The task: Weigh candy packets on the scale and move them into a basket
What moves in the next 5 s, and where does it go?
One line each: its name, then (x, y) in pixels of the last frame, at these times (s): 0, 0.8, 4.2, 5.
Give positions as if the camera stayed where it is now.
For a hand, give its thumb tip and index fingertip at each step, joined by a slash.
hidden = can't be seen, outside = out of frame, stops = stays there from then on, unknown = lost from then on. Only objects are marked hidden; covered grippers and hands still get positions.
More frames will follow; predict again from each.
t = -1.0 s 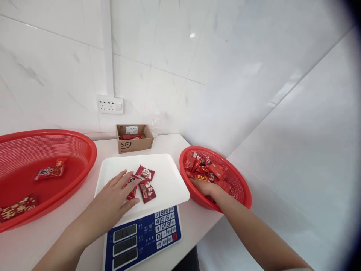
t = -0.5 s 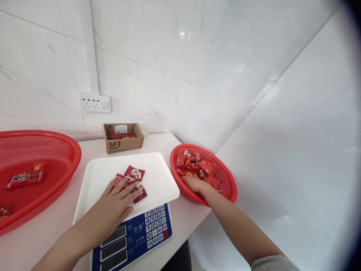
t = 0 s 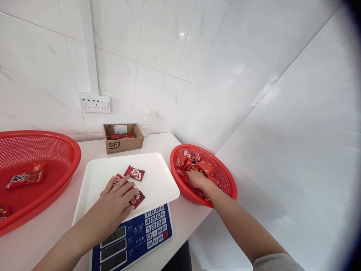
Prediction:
pair of dark red candy packets: (130, 192) (122, 188) (114, 179) (120, 186)
small orange-red candy packet: hidden (192, 166) (135, 189) (135, 189)
left hand: (130, 203)/(140, 193) (126, 189)/(128, 186) (118, 180)/(117, 170) (119, 188)/(128, 182)
right hand: (184, 179)/(186, 177) (191, 167)/(192, 168) (195, 175)/(195, 177) (195, 174)/(194, 174)

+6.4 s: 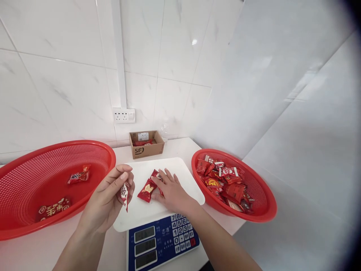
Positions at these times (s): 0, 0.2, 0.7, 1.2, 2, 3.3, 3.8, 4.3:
dark red candy packet with white label: (156, 175) (156, 175) (156, 175) (159, 175) (164, 174) (168, 182) stops
pair of dark red candy packets: (125, 194) (126, 194) (126, 195) (129, 196) (134, 197) (136, 199) (157, 216) (169, 238)
left hand: (129, 173)/(130, 170) (130, 173)/(131, 171) (130, 175)/(131, 173) (132, 174)/(133, 172) (136, 175)/(137, 175) (138, 177)/(139, 175) (163, 200)/(167, 200) (182, 234)/(165, 240)
right hand: (151, 196)/(151, 178) (155, 192)/(154, 177) (163, 190)/(156, 178) (138, 199)/(140, 182) (162, 185)/(158, 179) (166, 195)/(163, 193) (155, 217)/(158, 223) (175, 249)/(176, 261)

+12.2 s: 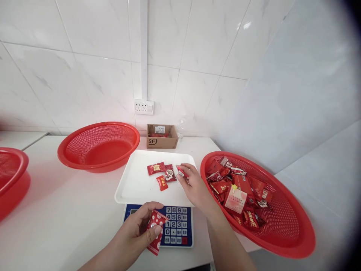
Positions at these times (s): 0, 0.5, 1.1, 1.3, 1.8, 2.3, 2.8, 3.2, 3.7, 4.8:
red polka-dot candy packet: (156, 230) (149, 232) (147, 238) (146, 238) (143, 241) (145, 242) (145, 241) (157, 238) (165, 244) (228, 204)
red candy packet with white tag: (183, 173) (180, 159) hidden hidden hidden hidden (188, 176) (174, 223) (173, 234) (234, 202)
tiny red and pink candy: hidden hidden (164, 159) (164, 159) (164, 159) (166, 166) stops
left hand: (160, 222)/(163, 208) (152, 224)/(157, 210) (150, 229)/(155, 214) (150, 229)/(156, 214) (147, 232)/(153, 215) (149, 234)/(155, 217) (149, 235)/(154, 216) (160, 242)/(164, 223) (162, 250)/(174, 225) (151, 196)/(158, 186)
right hand: (178, 173)/(174, 167) (175, 159)/(173, 152) (166, 178)/(162, 172) (172, 178)/(167, 175) (164, 161)/(161, 160) (169, 166)/(166, 165) (180, 176)/(175, 174) (167, 230)/(158, 227) (157, 254)/(152, 222) (218, 196)/(223, 197)

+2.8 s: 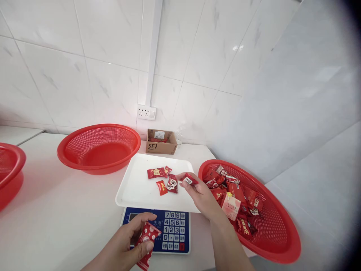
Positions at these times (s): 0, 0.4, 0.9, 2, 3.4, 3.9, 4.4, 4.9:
red candy packet with gold label: (156, 173) (156, 173) (156, 173) (156, 173) (162, 176) (164, 179) (163, 181) (161, 182)
red polka-dot candy packet: (147, 243) (160, 240) (168, 246) (225, 210) stops
red candy packet with white tag: (190, 181) (176, 225) (175, 237) (231, 208) stops
left hand: (153, 236)/(155, 219) (164, 244)/(166, 226) (163, 252)/(177, 228) (154, 198)/(159, 190) (162, 200)/(171, 187) (163, 197)/(166, 190) (164, 192)/(167, 185) (156, 188)/(163, 189)
right hand: (183, 180)/(177, 178) (171, 231)/(161, 229) (160, 255)/(154, 225) (216, 202)/(220, 203) (214, 203)/(216, 205) stops

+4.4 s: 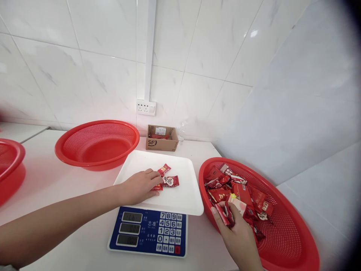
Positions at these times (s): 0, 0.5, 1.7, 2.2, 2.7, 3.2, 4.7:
dark red candy packet with white label: (170, 181) (170, 181) (170, 181) (175, 182) (169, 175) hidden (89, 155)
small orange-red candy packet: (158, 187) hidden hidden (100, 145) stops
red candy packet with gold label: (159, 179) (158, 181) hidden (102, 153) stops
red polka-dot candy packet: (222, 215) (222, 215) (221, 215) (221, 215) (220, 216) (219, 215) (166, 183)
red candy packet with white tag: (228, 213) (229, 213) (228, 213) (228, 214) (227, 214) (226, 213) (175, 165)
left hand: (159, 192)/(163, 185) (151, 187)/(159, 189) (129, 146)/(128, 137) (176, 188)/(180, 176) (165, 176)/(171, 175) (119, 151)/(120, 147) (103, 177)/(110, 171)
right hand: (215, 205)/(217, 207) (215, 205)/(217, 208) (214, 207)/(218, 210) (214, 207)/(217, 208) (213, 208)/(217, 209) (213, 206)/(216, 208) (165, 165)/(175, 162)

